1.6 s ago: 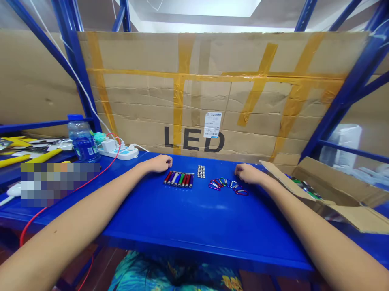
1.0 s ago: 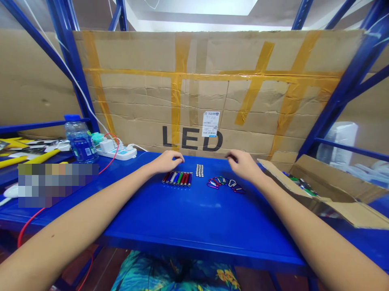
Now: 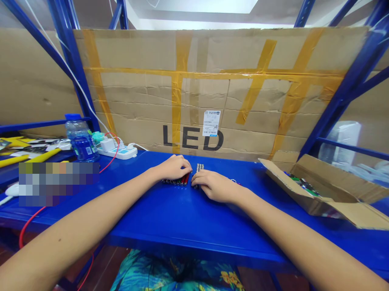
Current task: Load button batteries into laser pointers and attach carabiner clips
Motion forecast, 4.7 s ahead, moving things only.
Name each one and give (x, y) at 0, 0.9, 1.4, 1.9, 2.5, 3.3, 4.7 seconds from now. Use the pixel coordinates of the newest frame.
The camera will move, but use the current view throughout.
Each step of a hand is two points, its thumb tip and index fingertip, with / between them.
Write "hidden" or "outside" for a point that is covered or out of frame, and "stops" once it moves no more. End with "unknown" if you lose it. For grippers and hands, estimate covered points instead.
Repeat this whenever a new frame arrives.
purple laser pointer: hidden hidden (226, 173) (221, 166) (217, 168) (211, 172) (219, 171)
left hand: (192, 169)/(190, 176) (200, 173)/(199, 174) (201, 177)/(201, 180) (199, 182)/(203, 188) (197, 182)/(196, 185) (206, 169)/(208, 170) (200, 183)/(199, 183)
right hand: (201, 184)/(192, 189) (213, 213)/(208, 214) (235, 175)/(225, 173) (221, 171)/(218, 169) (215, 173)/(212, 174) (210, 178)/(211, 179) (217, 178)/(215, 179)

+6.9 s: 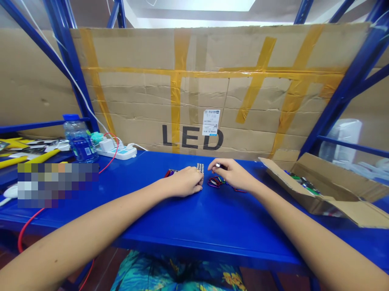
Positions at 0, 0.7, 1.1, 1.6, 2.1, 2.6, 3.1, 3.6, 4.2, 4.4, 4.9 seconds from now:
purple laser pointer: (220, 166) (215, 172) (214, 173) (205, 166) (180, 146) (191, 159) (196, 164) (202, 166) stops
small laser pointer end cap: hidden hidden hidden hidden hidden (205, 158) (205, 162) (204, 166) stops
left hand: (200, 187)/(199, 187) (210, 172)/(212, 172) (210, 172)/(212, 173) (208, 168)/(208, 167) (187, 145)/(188, 145) (201, 162)/(199, 161) (205, 167)/(201, 165) (201, 167)/(200, 169) (200, 167)/(200, 170) (203, 163)/(202, 166) (203, 166)/(200, 171)
right hand: (213, 168)/(209, 172) (211, 180)/(209, 183) (207, 180)/(208, 183) (201, 175)/(201, 179) (192, 169)/(189, 171) (207, 156)/(207, 158) (206, 161)/(206, 162) (203, 164)/(207, 170) (204, 166)/(208, 168) stops

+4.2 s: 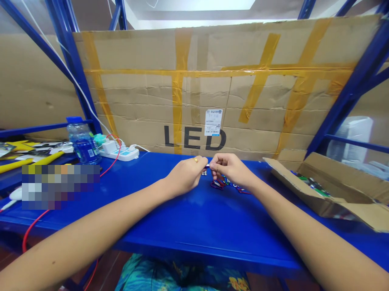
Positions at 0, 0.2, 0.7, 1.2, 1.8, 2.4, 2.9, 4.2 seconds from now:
left hand: (203, 168)/(204, 172) (206, 164)/(205, 168) (206, 167)/(203, 173) (207, 166)/(207, 171) (207, 167)/(208, 168) (206, 160)/(204, 170) (207, 170)/(206, 172) (207, 167)/(208, 170)
right hand: (207, 167)/(212, 169) (208, 164)/(213, 167) (208, 166)/(214, 168) (209, 164)/(213, 167) (209, 164)/(213, 166) (212, 164)/(214, 173) (211, 169)/(215, 178) (212, 167)/(215, 175)

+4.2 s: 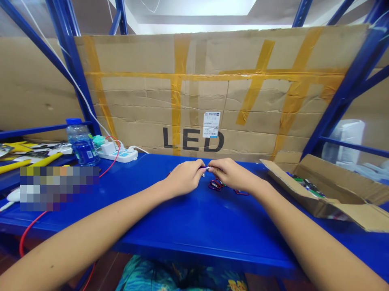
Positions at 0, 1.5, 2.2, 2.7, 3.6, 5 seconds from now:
purple carabiner clip: (214, 188) (214, 188) (212, 186) (212, 169) (205, 170) (207, 161)
right hand: (210, 169)/(212, 176) (209, 170)/(206, 175) (214, 191)/(214, 192) (212, 173)/(211, 173) (202, 171)/(205, 172) (209, 163)/(203, 157)

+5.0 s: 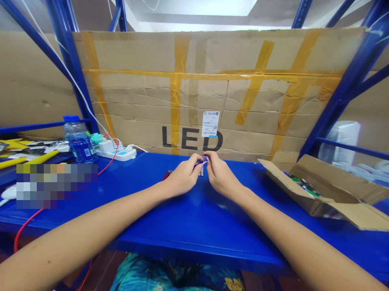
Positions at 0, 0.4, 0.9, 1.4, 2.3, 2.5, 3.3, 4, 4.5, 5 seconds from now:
left hand: (203, 164)/(206, 163) (202, 162)/(203, 162) (200, 161)/(201, 161) (200, 165)/(202, 163) (199, 166)/(200, 157) (200, 168)/(201, 157) (188, 144)/(196, 148) (181, 140)/(195, 149) stops
right hand: (208, 162)/(202, 156) (205, 162)/(200, 155) (205, 163)/(200, 156) (202, 167)/(201, 163) (201, 171)/(202, 174) (201, 167)/(202, 174) (207, 165)/(207, 169) (205, 167)/(206, 171) stops

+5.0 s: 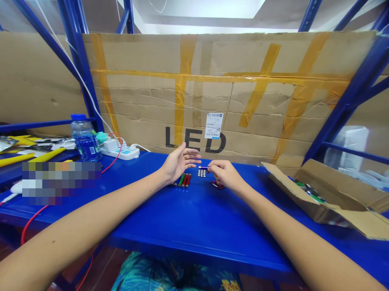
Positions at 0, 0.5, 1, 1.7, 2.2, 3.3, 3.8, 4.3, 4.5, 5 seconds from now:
purple laser pointer: (204, 167) (205, 167) (205, 167) (204, 166) (207, 165) (206, 165) (205, 166) (203, 159) (202, 160) (203, 164)
left hand: (186, 142)/(198, 152) (186, 142)/(198, 152) (185, 141)/(198, 152) (185, 140)/(198, 152) (185, 141)/(198, 153) (186, 142)/(198, 153) (203, 166)/(203, 166) (199, 159)/(199, 159) (198, 160)/(199, 159) (198, 163)/(199, 163)
right hand: (209, 168)/(209, 174) (209, 167)/(209, 174) (210, 167)/(211, 174) (210, 166)/(207, 173) (211, 165)/(211, 172) (209, 165)/(210, 173) (206, 171)/(203, 167) (208, 163)/(206, 162) (208, 164)/(205, 164) (210, 167)/(206, 166)

